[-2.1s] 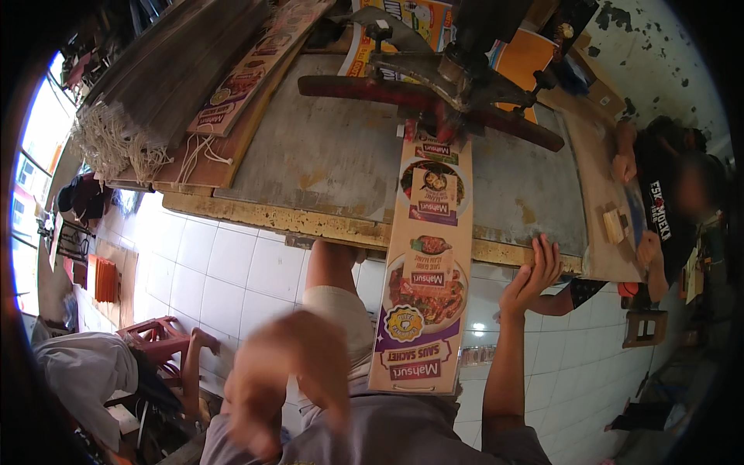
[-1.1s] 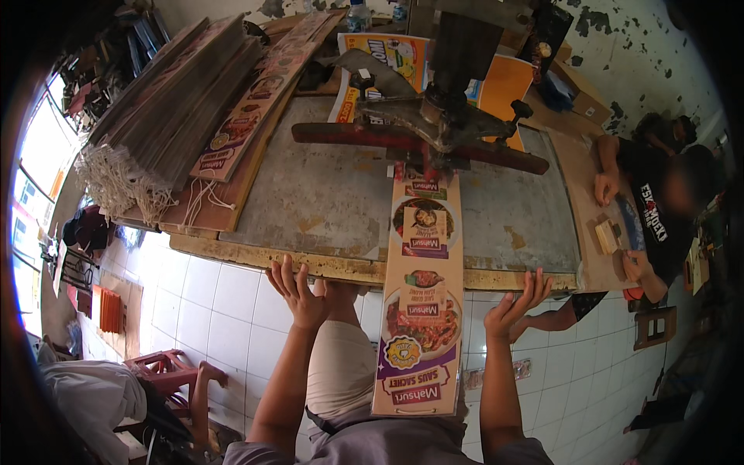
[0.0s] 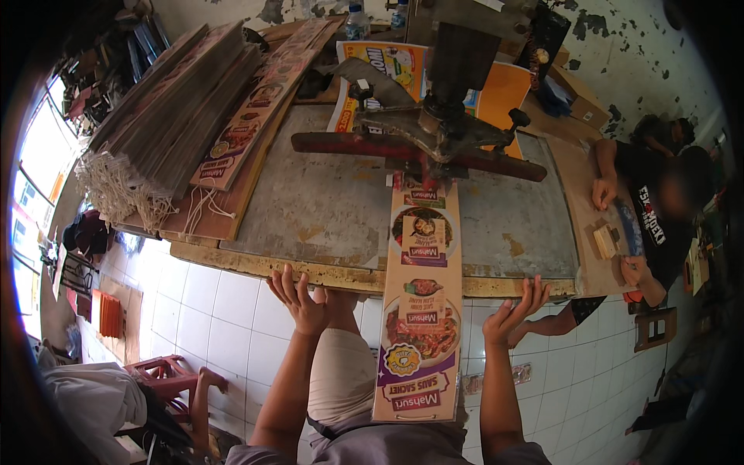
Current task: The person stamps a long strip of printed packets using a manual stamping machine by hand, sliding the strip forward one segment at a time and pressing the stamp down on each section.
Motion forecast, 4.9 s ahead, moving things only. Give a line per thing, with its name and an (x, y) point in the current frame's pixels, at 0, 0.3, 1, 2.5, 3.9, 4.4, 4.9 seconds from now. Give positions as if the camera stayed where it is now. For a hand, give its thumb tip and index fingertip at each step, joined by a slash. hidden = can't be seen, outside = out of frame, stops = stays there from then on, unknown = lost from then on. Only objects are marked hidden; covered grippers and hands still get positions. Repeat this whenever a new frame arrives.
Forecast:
long printed Mahsuri sauce sachet strip: (422, 302) (422, 302) (422, 302) (422, 291) (427, 248) (424, 246) (425, 252)
left hand: (323, 284)/(304, 273) (326, 286)/(303, 273) (323, 288)/(302, 272) (389, 341)/(389, 314) (394, 314)/(387, 280) (386, 308)/(380, 271) (383, 315)/(379, 279)
right hand: (511, 300)/(527, 280) (510, 301)/(526, 280) (509, 301)/(526, 281) (452, 327)/(466, 292) (451, 271)/(466, 246) (445, 267)/(461, 244) (448, 270)/(456, 244)

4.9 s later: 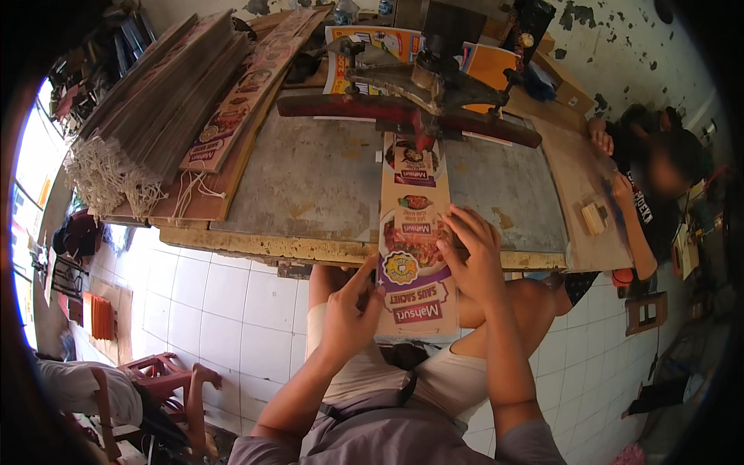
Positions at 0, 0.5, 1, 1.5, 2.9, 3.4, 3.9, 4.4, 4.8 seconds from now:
small wooden block: (593, 217) (593, 217) (593, 217) (593, 217) (593, 217) (593, 217) (593, 217) (594, 216) (568, 220)
left hand: (377, 291)/(372, 253) (377, 287)/(371, 252) (381, 263)/(380, 224) stops

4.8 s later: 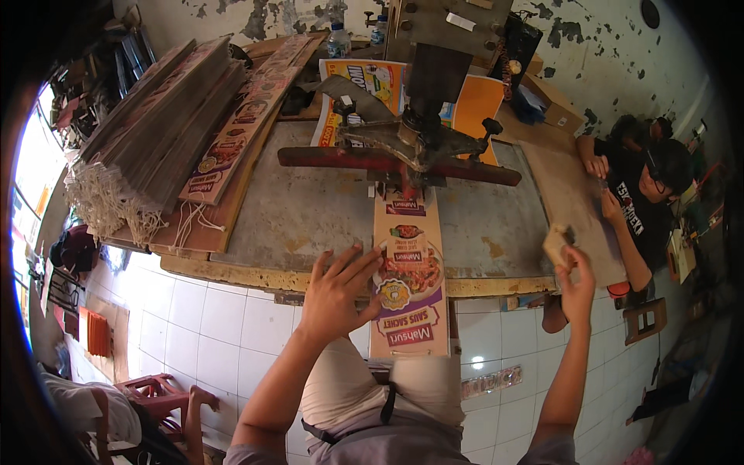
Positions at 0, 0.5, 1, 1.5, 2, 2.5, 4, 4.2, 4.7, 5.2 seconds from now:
small wooden block: (558, 244) (416, 253) (403, 213) stops
left hand: (377, 296)/(378, 261) (379, 293)/(379, 260) (379, 295)/(381, 260) (379, 297)/(379, 261) (380, 297)/(379, 264) (363, 244)/(368, 218) (355, 251)/(360, 217) (367, 290)/(373, 254) (371, 297)/(378, 263) (370, 296)/(376, 263)
right hand: (560, 267)/(567, 251) (429, 290)/(423, 262) (417, 239)/(409, 215) (415, 239)/(410, 216) (415, 237)/(414, 214) (415, 236)/(417, 215) (431, 226)/(432, 213) (446, 219)/(445, 200) (431, 219)/(432, 195) (429, 216)/(431, 195)

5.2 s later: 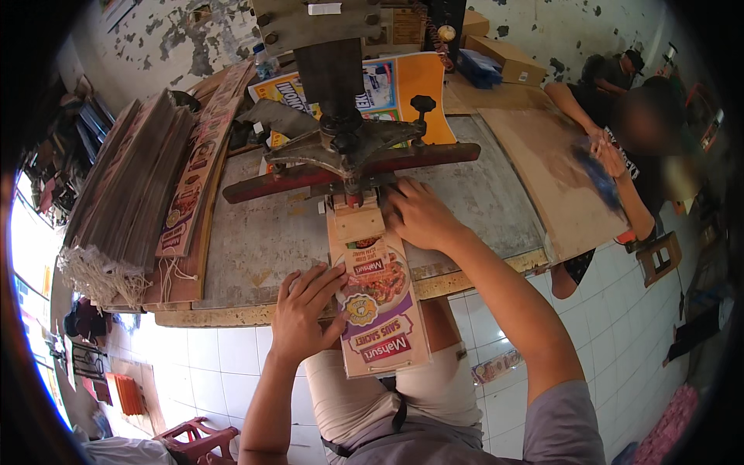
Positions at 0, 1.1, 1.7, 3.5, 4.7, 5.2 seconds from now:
small wooden block: (358, 219) (358, 219) (371, 270) (575, 204) stops
left hand: (344, 314)/(342, 280) (350, 315)/(348, 277) (341, 325)/(330, 292) (303, 326)/(272, 315) (305, 322)/(276, 318) (359, 355)/(362, 356)
right hand: (391, 215)/(389, 193) (397, 230)/(398, 203) (403, 302)/(399, 280) (490, 288)/(505, 261) (492, 289)/(507, 264) (437, 343)/(429, 314)

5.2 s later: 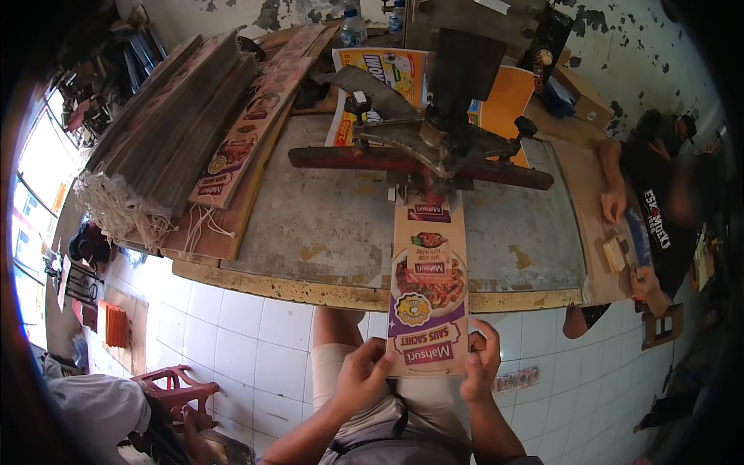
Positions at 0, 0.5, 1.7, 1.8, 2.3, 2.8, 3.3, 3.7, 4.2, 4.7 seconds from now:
long printed Mahsuri sauce sachet strip: (429, 267) (429, 267) (431, 268) (427, 271) (428, 270) (429, 272) (433, 257) (426, 250) (432, 254) (433, 258)
left hand: (391, 351)/(392, 352) (397, 355)/(404, 362) (400, 351)/(409, 357) (399, 351)/(407, 358) (398, 346)/(405, 358) (400, 346)/(408, 358) (403, 343)/(408, 340) (292, 107)/(304, 108) (368, 118)/(377, 111) (379, 108)/(388, 97)
right hand: (473, 355)/(467, 325) (456, 357)/(454, 336) (466, 348)/(475, 318) (439, 350)/(457, 305) (421, 373)/(436, 320) (427, 367)/(445, 324) (434, 355)/(450, 313) (427, 356)/(441, 307) (424, 372)/(443, 320) (428, 376)/(441, 324)

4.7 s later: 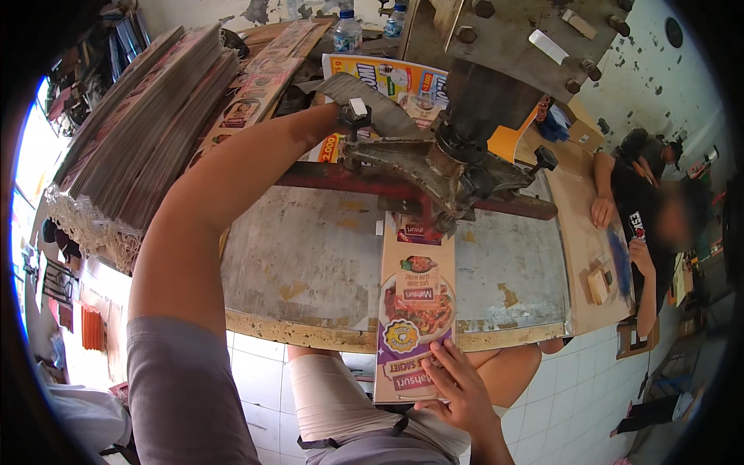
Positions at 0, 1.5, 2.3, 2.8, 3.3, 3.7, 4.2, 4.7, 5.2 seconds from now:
long printed Mahsuri sauce sachet strip: (418, 293) (413, 241) (419, 245) (420, 255) (419, 262) (418, 259) stops
left hand: (366, 122)/(376, 109) (385, 85)/(390, 72) (326, 286)/(326, 258) (387, 327)/(385, 280) (388, 328)/(384, 282) stops
right hand: (412, 408)/(426, 361) (416, 347)/(427, 299) (430, 339)/(430, 300) (416, 335)/(432, 295) (415, 340)/(430, 296) (416, 342)/(428, 298) (416, 338)/(427, 298) (413, 338)/(425, 297) (409, 345)/(426, 299)

